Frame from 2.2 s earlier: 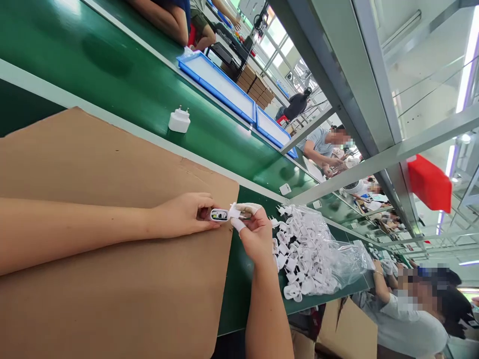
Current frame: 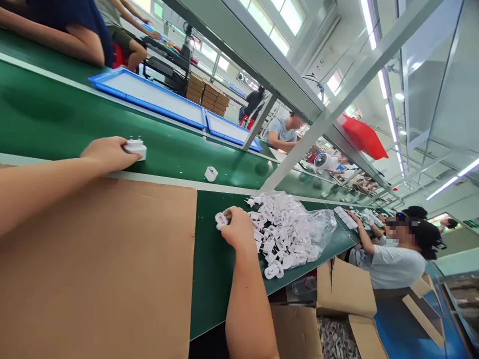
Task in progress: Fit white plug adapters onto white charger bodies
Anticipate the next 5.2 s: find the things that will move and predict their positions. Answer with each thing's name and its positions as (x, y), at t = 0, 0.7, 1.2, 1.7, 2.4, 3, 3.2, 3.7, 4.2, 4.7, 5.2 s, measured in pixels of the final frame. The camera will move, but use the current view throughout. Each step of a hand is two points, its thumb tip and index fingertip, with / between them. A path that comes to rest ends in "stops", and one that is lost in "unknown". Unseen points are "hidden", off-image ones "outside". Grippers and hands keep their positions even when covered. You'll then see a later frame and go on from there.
white charger body: (135, 152) (76, 143) (76, 143) (76, 143) (76, 143) (76, 143) (76, 143) (76, 143) hidden hidden hidden
white two-pin plug adapter: (135, 144) (72, 131) (72, 131) (72, 131) (72, 131) (72, 131) (72, 131) hidden hidden hidden hidden
white charger body: (211, 174) (200, 171) (148, 221) (141, 222) (130, 223) (117, 226) (112, 227) (90, 231) (138, 233) (114, 171) (80, 149)
white two-pin plug adapter: (222, 220) (199, 222) (144, 223) (125, 233) (127, 235) (77, 222) (82, 223) (81, 226) (121, 229) (101, 164) (72, 138)
white two-pin plug adapter: hidden hidden hidden hidden hidden hidden hidden hidden hidden (230, 207) (212, 212)
left hand: (158, 154)/(127, 144) (201, 179)/(201, 172) (167, 231)/(168, 221) unknown
right hand: (223, 228)/(222, 219) (189, 214)/(195, 223) (192, 210)/(197, 212) (189, 228)/(192, 222) (188, 238)/(182, 235) (179, 229)/(160, 224) (183, 226)/(164, 226) (184, 224)/(171, 230) (185, 225)/(186, 214) (224, 208)/(226, 198) (206, 211)/(209, 206)

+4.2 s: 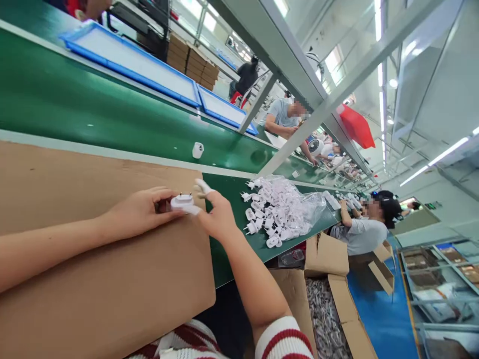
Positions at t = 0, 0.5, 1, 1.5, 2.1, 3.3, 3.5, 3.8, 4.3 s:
white charger body: (180, 205) (148, 152) (121, 130) (121, 130) (121, 130) (121, 130) hidden hidden hidden
white two-pin plug adapter: (183, 199) (148, 146) (125, 121) (125, 121) (125, 121) hidden hidden hidden hidden
white charger body: (198, 150) (198, 150) (198, 150) (189, 194) (138, 210) (132, 204) (130, 202) (129, 203) (127, 199)
white two-pin plug adapter: hidden (233, 188) (220, 192) (217, 198) (186, 206) (184, 206) (184, 205) (184, 202) (180, 205)
left hand: (186, 210)/(181, 204) (167, 155)/(156, 151) (187, 143)/(159, 127) (191, 200)/(194, 186) (185, 216)/(175, 218) (182, 218)/(171, 218) stops
right hand: (196, 203)/(195, 193) (228, 189)/(229, 180) (215, 191)/(216, 187) (210, 199)/(214, 193) (197, 210)/(183, 209) (196, 208)/(181, 211) (197, 209)/(186, 213) (193, 203)/(177, 202) (191, 204)/(177, 203)

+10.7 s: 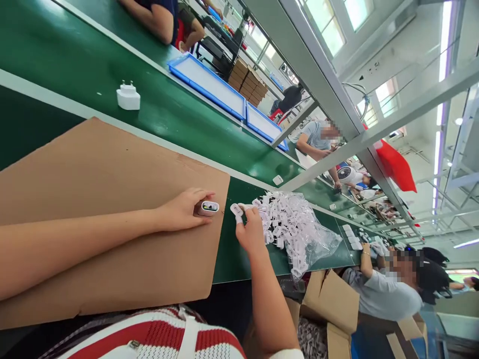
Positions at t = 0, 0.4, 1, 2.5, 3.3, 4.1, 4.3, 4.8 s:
white charger body: (210, 207) (205, 202) (195, 201) hidden (149, 115) stops
white two-pin plug adapter: (237, 211) (218, 228) (214, 206) hidden (152, 108) stops
white charger body: (278, 179) (278, 179) (278, 179) (278, 179) (232, 156) (196, 196) stops
white two-pin plug adapter: hidden hidden hidden (236, 201) (214, 200) (206, 199) (193, 192) (193, 192)
left hand: (213, 217)/(216, 200) (212, 212)/(209, 208) (210, 211)/(201, 213) unknown
right hand: (241, 222)/(236, 208) (219, 229)/(219, 226) (219, 209)/(210, 201) (237, 206)/(236, 198) (204, 216)/(208, 203) (213, 203)/(209, 198) (209, 200)/(196, 192) (212, 201)/(196, 194)

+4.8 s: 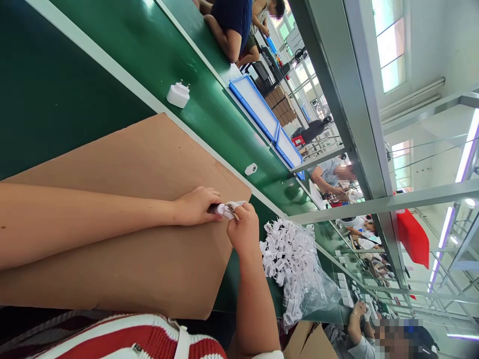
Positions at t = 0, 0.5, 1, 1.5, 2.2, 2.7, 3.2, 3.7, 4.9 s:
white charger body: (221, 209) (223, 210) (224, 212) (251, 164) (234, 149) stops
white two-pin plug adapter: (228, 209) (229, 209) (230, 211) (255, 161) (240, 145) stops
white charger body: (251, 169) (251, 169) (251, 169) (251, 169) (246, 178) (230, 220) (226, 216) (222, 216) (220, 215)
white two-pin plug adapter: hidden hidden hidden (247, 241) (238, 220) (232, 213) (233, 216) (224, 217) (216, 206)
left hand: (224, 217)/(215, 215) (223, 217)/(214, 214) (225, 219)/(218, 215) (261, 166)/(250, 163) (234, 176)/(231, 167) (224, 222)/(222, 218) (223, 222)/(224, 219) (224, 222)/(217, 221) (223, 225)/(227, 213)
right hand: (235, 219)/(223, 208) (232, 215)/(228, 218) (228, 217)/(226, 206) (254, 250)/(252, 241) (253, 231)/(253, 226) (237, 212)/(240, 207) (239, 217)/(240, 213) (229, 219)/(224, 212) (227, 226)/(226, 228)

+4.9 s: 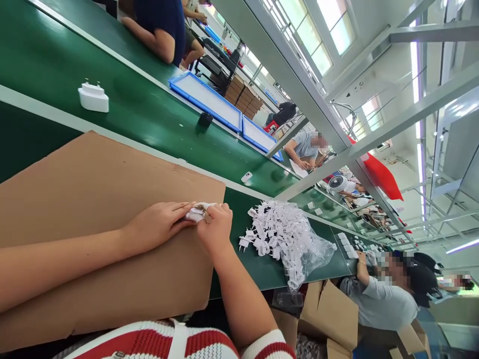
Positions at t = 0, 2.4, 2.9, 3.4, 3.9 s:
white charger body: (192, 214) (126, 118) stops
white two-pin plug adapter: (199, 210) (126, 108) stops
white charger body: (247, 177) (194, 210) (193, 214) stops
white two-pin plug adapter: hidden (213, 214) (211, 206) (211, 210) (200, 212)
left hand: (194, 222)/(199, 211) (195, 215)/(185, 209) (198, 220)/(196, 216) (193, 221)/(191, 219) (194, 220)/(185, 223)
right hand: (203, 222)/(201, 223) (212, 222)/(211, 214) (208, 208)/(210, 203) (205, 210)/(211, 204) (202, 214)/(194, 208)

